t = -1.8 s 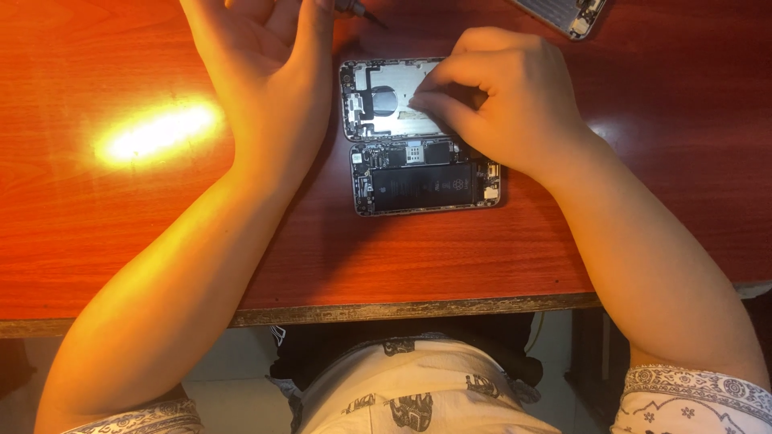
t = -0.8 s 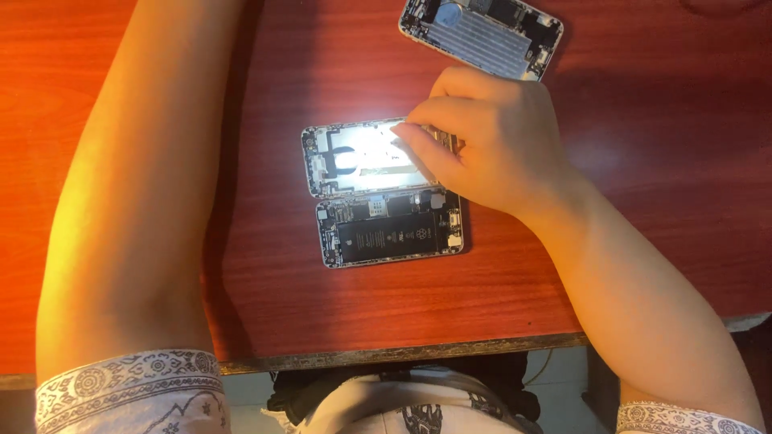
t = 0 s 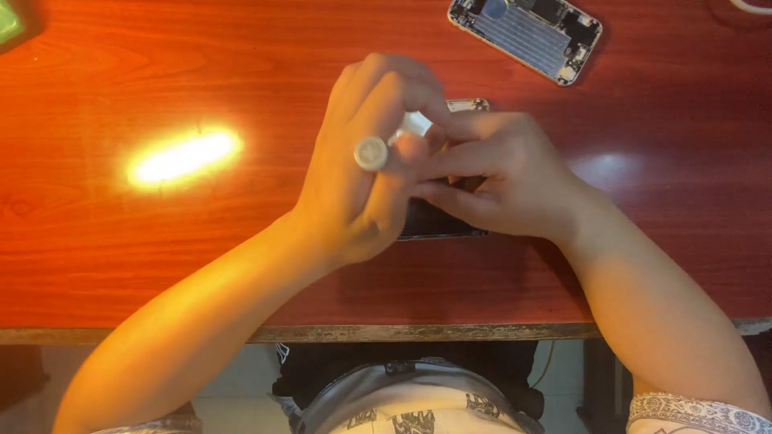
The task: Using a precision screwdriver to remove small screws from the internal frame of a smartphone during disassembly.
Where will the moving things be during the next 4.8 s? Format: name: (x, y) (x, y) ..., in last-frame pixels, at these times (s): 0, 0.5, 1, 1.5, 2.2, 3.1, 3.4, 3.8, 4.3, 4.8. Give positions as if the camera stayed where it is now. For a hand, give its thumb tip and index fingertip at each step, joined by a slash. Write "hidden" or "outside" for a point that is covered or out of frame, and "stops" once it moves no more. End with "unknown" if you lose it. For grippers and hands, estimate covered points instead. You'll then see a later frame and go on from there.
silver precision screwdriver: (386, 147) (418, 112) (368, 73) (417, 88) (426, 110) (413, 105) (456, 142) (496, 167) (497, 166) (522, 189)
left hand: (404, 132)/(447, 122) (415, 123)/(399, 54) (381, 87)/(337, 31) (418, 108)/(414, 58) (430, 119)/(419, 65) (420, 124)/(391, 65) (459, 162)/(447, 104) (491, 176)/(509, 137) (490, 175)/(510, 137) (524, 196)/(551, 191)
right hand: (415, 188)/(403, 182) (419, 155)/(431, 155) (477, 84)/(496, 105) (465, 107)/(477, 107) (432, 145)/(447, 144) (448, 143)/(450, 120) (510, 113)/(518, 138) (512, 172)/(535, 186) (514, 173)/(533, 186) (522, 179)/(530, 185)

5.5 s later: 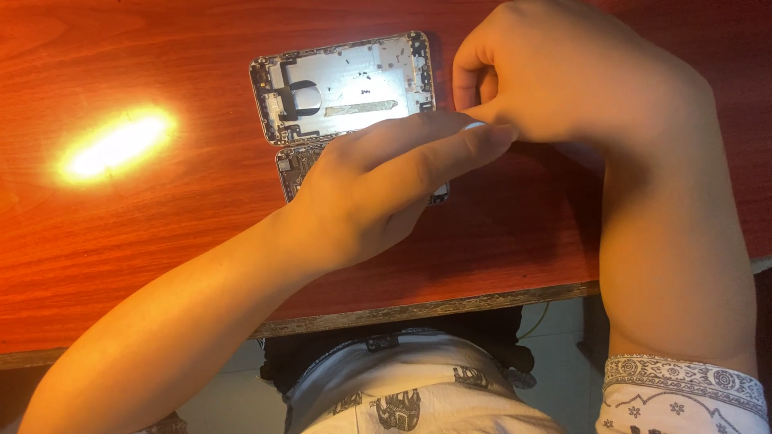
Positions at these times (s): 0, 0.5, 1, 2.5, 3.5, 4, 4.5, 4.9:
silver precision screwdriver: (470, 129) (461, 155) hidden hidden (321, 5) (330, 14) (329, 13) (297, 10)
left hand: (431, 141)/(493, 130) (501, 165)/(517, 170) (522, 192)/(506, 191) (460, 144)/(495, 181) (340, 24)/outside (355, 43)/(325, 13) (357, 47)/(307, 7) (315, 5)/(290, 1)
right hand: (508, 133)/(488, 132) (464, 124)/(510, 129) (508, 115)/(514, 122) (485, 119)/(530, 105) (401, 69)/(405, 60) (400, 74)/(404, 60) (369, 99)/(414, 101) (395, 53)/(394, 32)

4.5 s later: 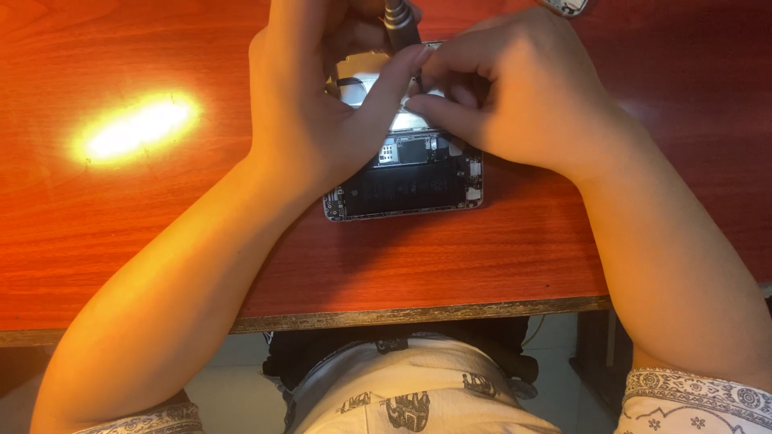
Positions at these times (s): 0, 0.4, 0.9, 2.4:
silver precision screwdriver: (398, 17) (370, 12) (385, 15) (402, 32)
left hand: (417, 51)/(381, 10) (385, 8)/(367, 3) (405, 40)/(381, 16) (416, 55)/outside
right hand: (413, 103)/(459, 108) (443, 61)/(445, 40) (440, 65)/(443, 42) (419, 96)/(430, 93)

